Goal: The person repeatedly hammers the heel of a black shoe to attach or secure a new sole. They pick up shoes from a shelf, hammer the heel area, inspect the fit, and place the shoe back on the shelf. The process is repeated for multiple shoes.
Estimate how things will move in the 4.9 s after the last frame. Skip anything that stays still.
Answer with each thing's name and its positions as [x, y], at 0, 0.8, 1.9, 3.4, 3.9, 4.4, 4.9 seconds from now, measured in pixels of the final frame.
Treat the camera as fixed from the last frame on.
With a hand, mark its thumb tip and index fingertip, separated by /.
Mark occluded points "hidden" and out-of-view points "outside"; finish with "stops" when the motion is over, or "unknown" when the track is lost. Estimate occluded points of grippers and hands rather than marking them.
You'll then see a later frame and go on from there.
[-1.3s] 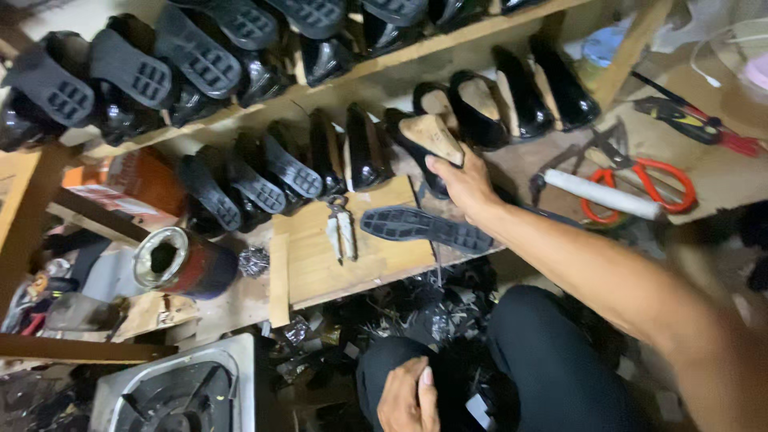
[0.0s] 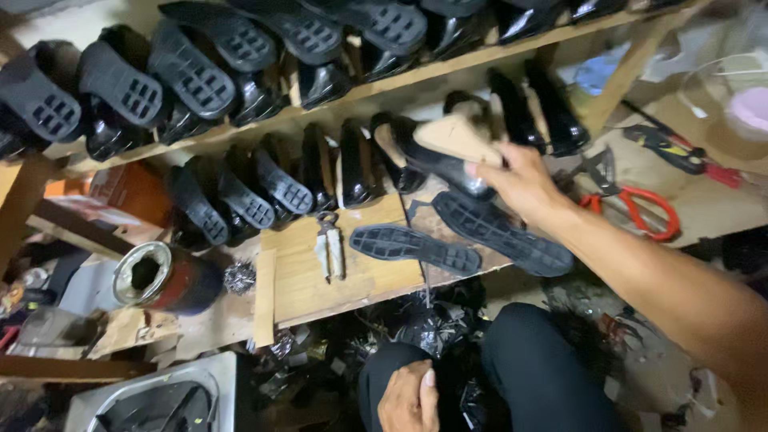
glossy black shoe on a wooden last: [450, 156] outside outside outside outside outside outside
hammer with white-wrapped handle: [578, 224] [578, 224] [578, 224] [578, 224] [571, 207] outside outside
left hand: [423, 376]/[422, 365] outside outside [501, 400]/[511, 397] [508, 403]/[518, 401] [510, 420]/[522, 415] [530, 419]/[524, 431]
right hand: [471, 169]/[473, 155] outside outside [511, 245]/[511, 224] [559, 220]/[558, 188] outside/[577, 420] outside

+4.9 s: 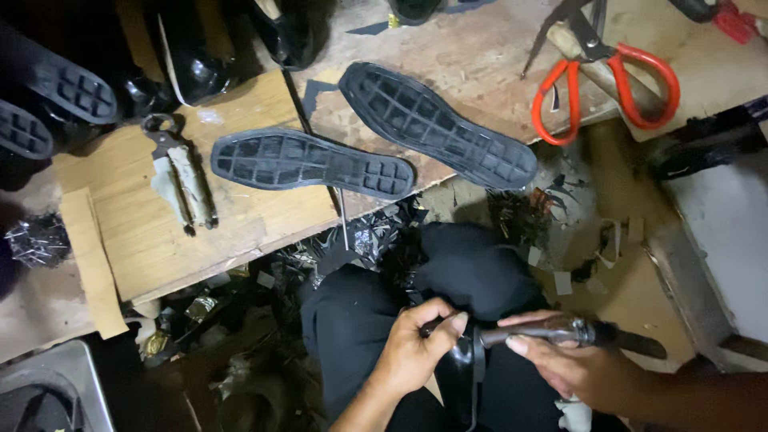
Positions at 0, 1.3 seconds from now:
glossy black shoe on a wooden last: [458, 378] [435, 305]
hammer with white-wrapped handle: [574, 372] [548, 61]
left hand: [462, 321]/[456, 331] [411, 271]/[431, 274]
right hand: [524, 346]/[504, 330] [449, 209]/[438, 173]

